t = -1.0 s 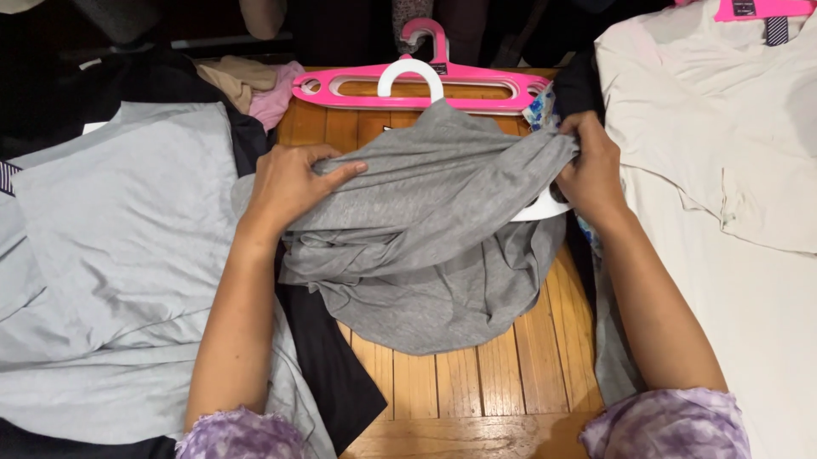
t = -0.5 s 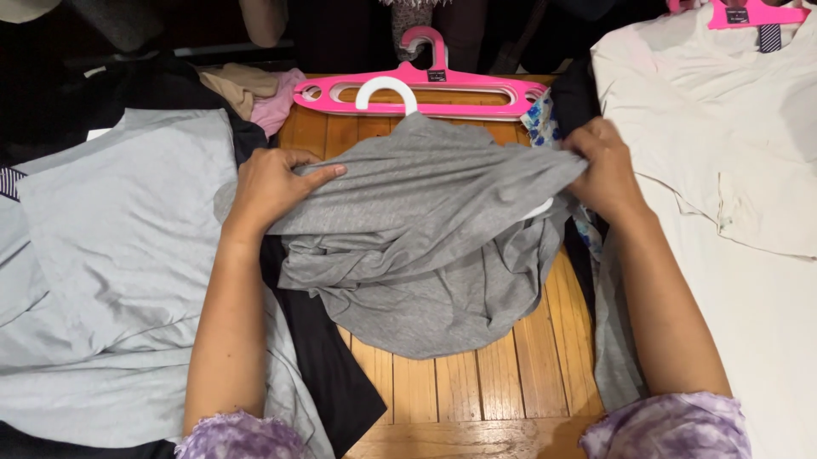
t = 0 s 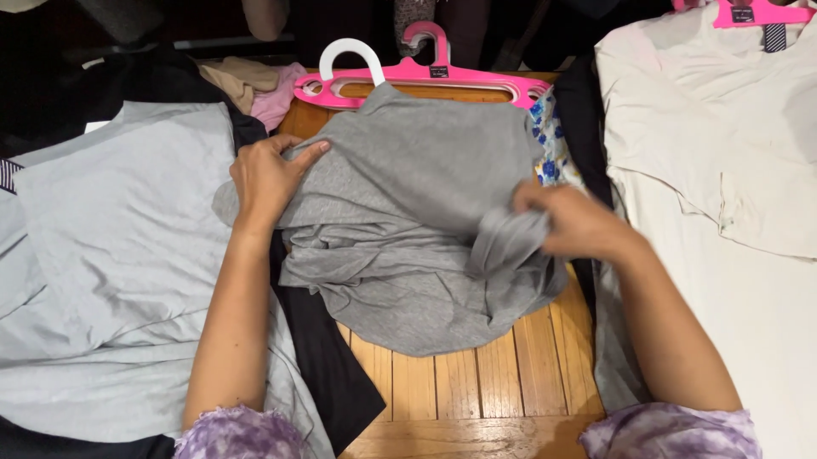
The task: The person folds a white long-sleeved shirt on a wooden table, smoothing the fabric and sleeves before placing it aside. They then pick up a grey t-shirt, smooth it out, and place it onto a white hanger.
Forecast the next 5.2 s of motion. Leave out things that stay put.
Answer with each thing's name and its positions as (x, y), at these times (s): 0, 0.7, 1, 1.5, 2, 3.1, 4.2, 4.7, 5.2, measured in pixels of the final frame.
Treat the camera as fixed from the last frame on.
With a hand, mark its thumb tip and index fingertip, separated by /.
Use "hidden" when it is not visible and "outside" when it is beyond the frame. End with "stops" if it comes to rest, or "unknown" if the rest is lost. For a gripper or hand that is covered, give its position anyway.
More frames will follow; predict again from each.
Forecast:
grey t-shirt: (415, 223) (414, 236) (411, 239) (419, 260) (415, 253) (422, 275) (422, 270) (418, 251) (411, 233)
white plastic hanger: (380, 94) (406, 119) (415, 126) (433, 138) (464, 112) (448, 152) (426, 139) (464, 112) (496, 88)
left hand: (324, 146)/(307, 147) (351, 159)/(335, 138) (352, 161)/(340, 136) (363, 171)/(359, 144) (288, 123)/(296, 129) (354, 159)/(352, 152) (328, 131)/(325, 143) (282, 106)/(271, 99) (183, 144)/(183, 136)
right hand: (533, 243)/(518, 215) (424, 292)/(417, 289) (446, 228)/(447, 214) (434, 259)/(426, 238) (516, 163)/(523, 142) (521, 168)/(521, 149) (529, 156)/(537, 131) (559, 144)/(563, 125) (577, 122)/(585, 103)

